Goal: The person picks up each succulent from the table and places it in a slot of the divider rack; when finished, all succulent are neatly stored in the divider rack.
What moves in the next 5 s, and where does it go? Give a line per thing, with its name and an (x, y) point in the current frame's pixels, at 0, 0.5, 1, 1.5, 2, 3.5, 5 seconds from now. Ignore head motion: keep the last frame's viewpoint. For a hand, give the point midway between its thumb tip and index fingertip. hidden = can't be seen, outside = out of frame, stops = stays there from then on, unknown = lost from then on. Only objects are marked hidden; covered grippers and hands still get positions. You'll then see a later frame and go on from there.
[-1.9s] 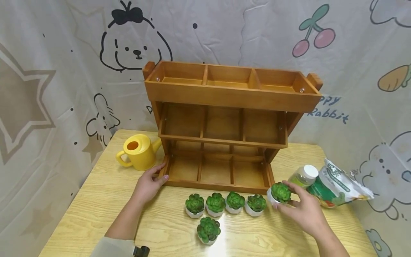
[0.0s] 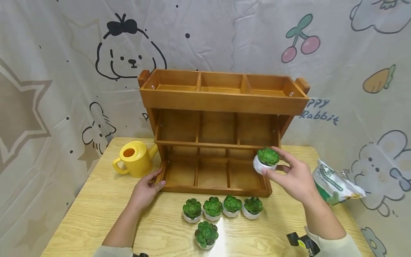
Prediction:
green succulent in white pot: (266, 161) (264, 155) (262, 149) (262, 140) (260, 133) (254, 136) (254, 136)
right hand: (265, 158) (263, 152) (262, 146) (261, 139) (260, 132) (256, 134) (270, 153)

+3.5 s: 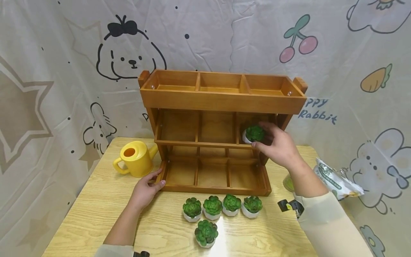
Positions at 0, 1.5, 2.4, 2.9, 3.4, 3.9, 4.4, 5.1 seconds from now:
right hand: (255, 133) (269, 152) (258, 174) (252, 188) (251, 197) (247, 201) stops

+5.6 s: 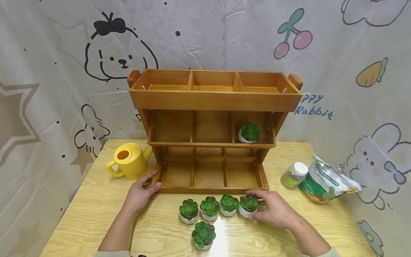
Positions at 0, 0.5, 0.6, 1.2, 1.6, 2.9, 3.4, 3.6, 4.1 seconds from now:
green succulent in white pot: (249, 206) (249, 202) (249, 201) (248, 197) (246, 194) (241, 171) (235, 161) (233, 156) (227, 149)
right hand: (245, 203) (246, 199) (246, 198) (245, 193) (244, 190) (240, 169) (234, 159) (232, 155) (226, 148)

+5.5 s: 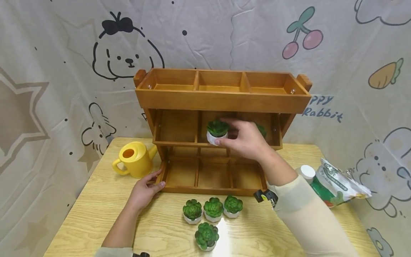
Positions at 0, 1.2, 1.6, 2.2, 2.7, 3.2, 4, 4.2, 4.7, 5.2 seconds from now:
right hand: (217, 131) (215, 132) (217, 131) (222, 135) (227, 139) (230, 147) (231, 163) (230, 169) (229, 180) (228, 195)

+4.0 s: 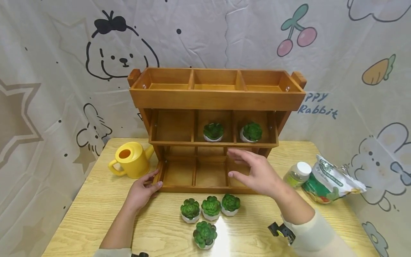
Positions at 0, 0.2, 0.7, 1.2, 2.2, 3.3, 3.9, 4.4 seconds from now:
green succulent in white pot: (230, 205) (230, 205) (230, 205) (230, 205) (231, 204) (231, 203) (229, 195) (218, 189)
right hand: (227, 162) (226, 168) (226, 179) (225, 194) (226, 202) (229, 201) (227, 193) (217, 188)

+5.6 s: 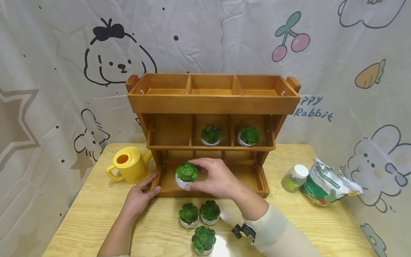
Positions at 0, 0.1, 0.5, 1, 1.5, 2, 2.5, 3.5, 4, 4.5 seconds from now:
green succulent in white pot: (186, 176) (184, 174) (175, 164) (167, 150) (164, 139) (164, 133) (166, 134) stops
right hand: (187, 174) (185, 173) (176, 163) (168, 150) (166, 139) (164, 132) (166, 133) (166, 134) (168, 136) (172, 141)

